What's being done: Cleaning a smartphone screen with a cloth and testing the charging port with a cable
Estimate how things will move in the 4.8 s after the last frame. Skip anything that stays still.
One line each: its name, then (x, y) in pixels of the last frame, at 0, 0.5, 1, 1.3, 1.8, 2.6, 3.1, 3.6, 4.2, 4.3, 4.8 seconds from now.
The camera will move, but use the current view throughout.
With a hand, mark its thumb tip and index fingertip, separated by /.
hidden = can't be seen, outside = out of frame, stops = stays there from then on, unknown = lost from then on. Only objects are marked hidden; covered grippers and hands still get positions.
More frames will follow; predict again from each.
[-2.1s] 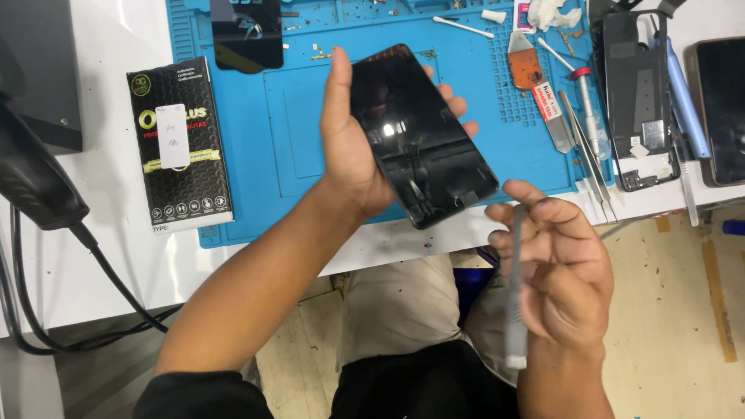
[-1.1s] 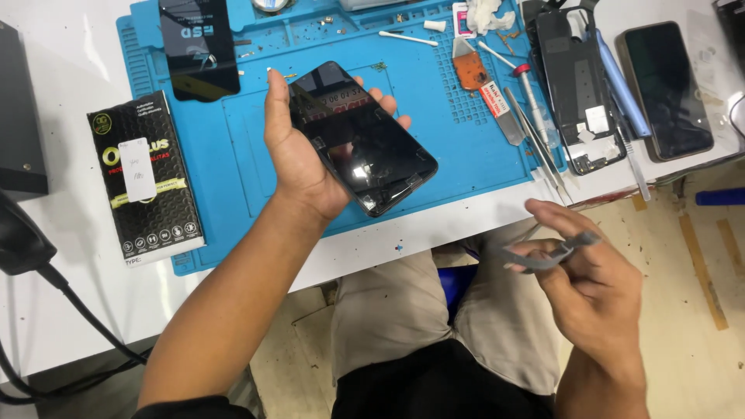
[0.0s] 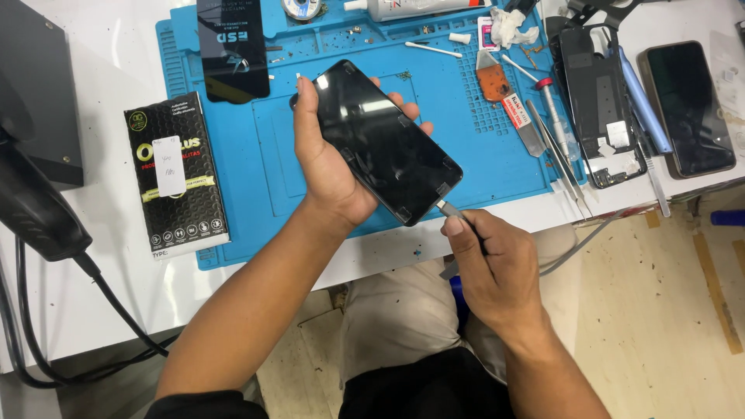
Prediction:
black smartphone: (378, 142) (372, 138) (373, 135) (379, 135) (382, 136) (390, 141) (406, 150) (484, 144) (499, 140) (498, 135) (490, 133)
gray charging cable: (459, 218) (451, 216) (446, 222) (443, 232) (443, 235) (446, 237) (576, 261) (608, 231) (612, 228) (609, 227) (597, 230)
left hand: (301, 81)/(376, 87) (311, 87)/(386, 74) (308, 81)/(392, 74) (312, 77)/(402, 75) (314, 79)/(409, 79) (331, 86)/(417, 85) (365, 104)/(429, 98) (377, 104)/(406, 88) (395, 115)/(401, 103) stops
right hand: (455, 219)/(462, 255) (448, 217)/(459, 249) (439, 227)/(429, 234) (435, 244)/(450, 261) (439, 252)/(441, 222) (433, 247)/(478, 188) (402, 220)/(461, 140) (472, 204)/(536, 139) (483, 186)/(549, 126) (483, 183)/(549, 124) (468, 183)/(532, 134)

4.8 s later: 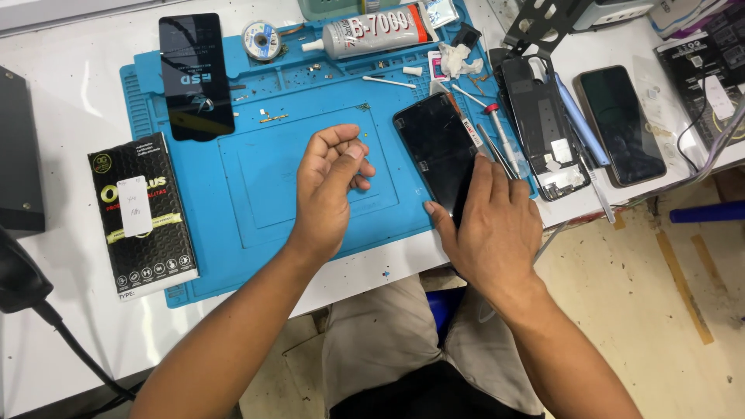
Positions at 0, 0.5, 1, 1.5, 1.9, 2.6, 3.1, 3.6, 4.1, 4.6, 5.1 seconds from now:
gray charging cable: (546, 242) (546, 248) (540, 247) (542, 236) (486, 306) (486, 303) (486, 306) stops
left hand: (354, 148)/(357, 132) (330, 135)/(355, 145) (307, 145)/(330, 172) (314, 148)/(332, 172) (316, 149)/(331, 172) (305, 148)/(330, 169) stops
right hand: (428, 204)/(481, 156) (424, 199)/(473, 154) (424, 197)/(473, 153) (425, 201)/(482, 149) (426, 208)/(495, 139) (426, 206)/(483, 142) (425, 207)/(485, 144) (424, 207)/(486, 145) (424, 208)/(487, 145) (427, 208)/(487, 145) (430, 209)/(482, 152)

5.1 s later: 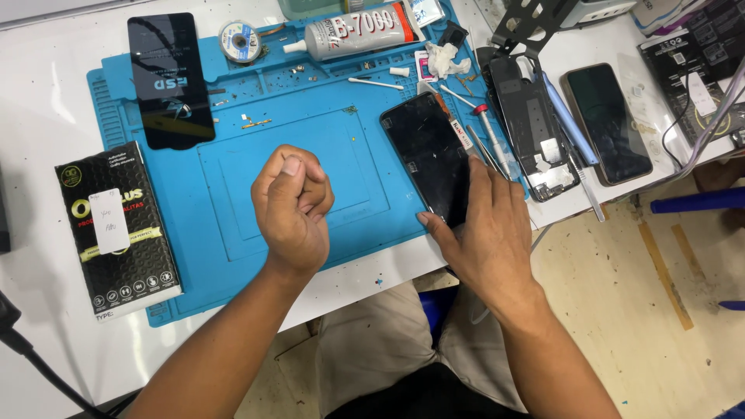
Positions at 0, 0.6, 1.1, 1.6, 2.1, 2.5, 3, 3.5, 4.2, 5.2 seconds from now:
black smartphone: (430, 159) (430, 154) (341, 199) (353, 201) (348, 196) (359, 206) (368, 210) (375, 212) (369, 206) (368, 204)
gray charging cable: (480, 317) (477, 314) (411, 335) (398, 329) (402, 326) (398, 324) (403, 323) (403, 315) (402, 312) (430, 337)
crumpled white cloth: (446, 61) (446, 61) (446, 61) (442, 46) (352, 208) (351, 202) (334, 198) (341, 195) (362, 155) (430, 100)
left hand: (294, 163)/(320, 182) (352, 169)/(347, 156) (294, 149)/(369, 139) (286, 149)/(392, 140) (283, 146)/(382, 139) (306, 148)/(396, 149) (313, 148)/(398, 153) (324, 150)/(409, 157) (320, 148)/(381, 142) (305, 143)/(394, 145)
right hand: (423, 216)/(475, 157) (417, 224)/(470, 148) (421, 196)/(410, 173) (452, 56)/(447, 47) (374, 205)/(358, 209) (374, 194)/(356, 193) (360, 201)/(346, 205) (363, 200)/(350, 203) (385, 155)/(371, 155) (446, 110)/(439, 104)

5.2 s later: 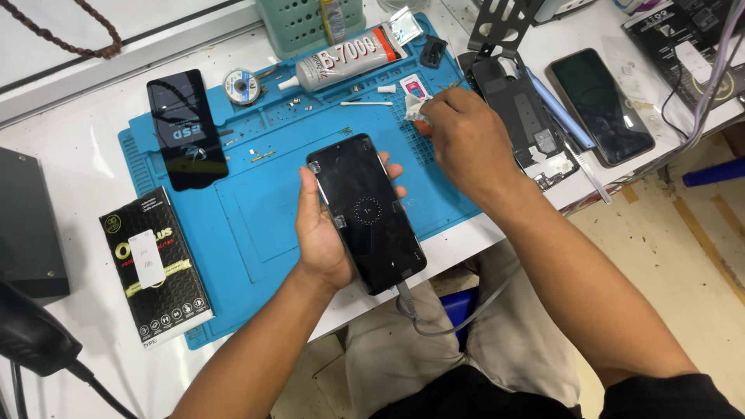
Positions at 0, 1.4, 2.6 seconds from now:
gray charging cable: (440, 333) (411, 319) (414, 307)
crumpled white cloth: (416, 111) (366, 195) (376, 206)
right hand: (432, 117)/(424, 113) (387, 205)/(369, 203) (395, 209)/(377, 208)

